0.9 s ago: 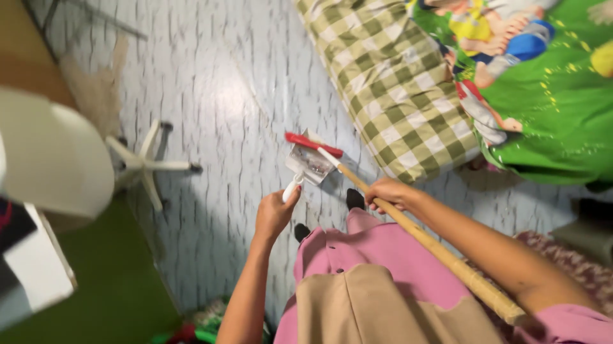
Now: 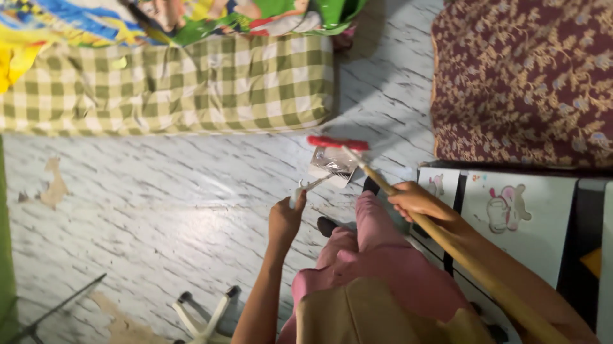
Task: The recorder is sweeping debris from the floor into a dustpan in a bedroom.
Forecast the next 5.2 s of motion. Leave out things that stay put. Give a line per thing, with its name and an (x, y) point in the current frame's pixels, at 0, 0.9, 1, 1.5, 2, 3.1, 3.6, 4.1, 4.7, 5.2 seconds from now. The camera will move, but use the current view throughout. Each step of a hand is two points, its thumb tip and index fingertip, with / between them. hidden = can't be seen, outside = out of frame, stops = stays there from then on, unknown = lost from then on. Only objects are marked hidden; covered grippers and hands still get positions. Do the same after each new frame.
red broom with wooden handle: (379, 181) (413, 147) (421, 138) (467, 43) (453, 76) outside outside outside outside outside
white long-handled dustpan: (331, 169) (369, 123) (373, 119) (405, 67) (422, 22) outside outside outside outside outside
left hand: (305, 192)/(296, 208) (357, 138)/(345, 159) (360, 137)/(347, 156) (386, 98)/(373, 121) (415, 31)/(399, 52) outside outside outside outside outside
right hand: (389, 199)/(390, 201) (420, 147)/(419, 157) (430, 138)/(426, 145) (463, 55)/(459, 59) (461, 78)/(458, 85) (485, 1)/(473, 9) outside outside outside outside

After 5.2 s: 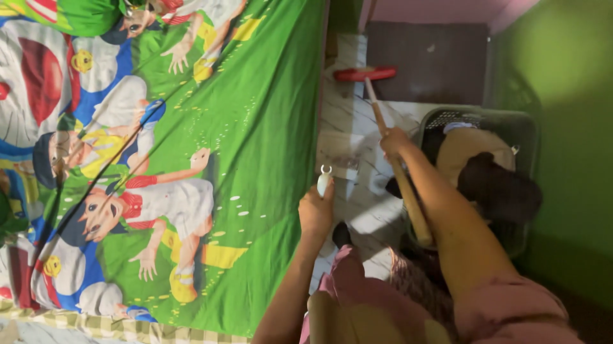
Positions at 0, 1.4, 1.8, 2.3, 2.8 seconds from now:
red broom with wooden handle: (382, 125) (441, 113) (514, 37) (510, 79) (526, 43)
white long-handled dustpan: (335, 161) (383, 81) (433, 38) (450, 27) (450, 4)
left hand: (332, 181)/(322, 194) (381, 87)/(366, 103) (418, 54)/(396, 73) (447, 41)/(422, 62) (448, 15)/(421, 32)
right hand: (379, 139)/(382, 143) (454, 112)/(455, 125) (514, 51)/(511, 61) (525, 86)/(511, 83) (518, 58)/(510, 67)

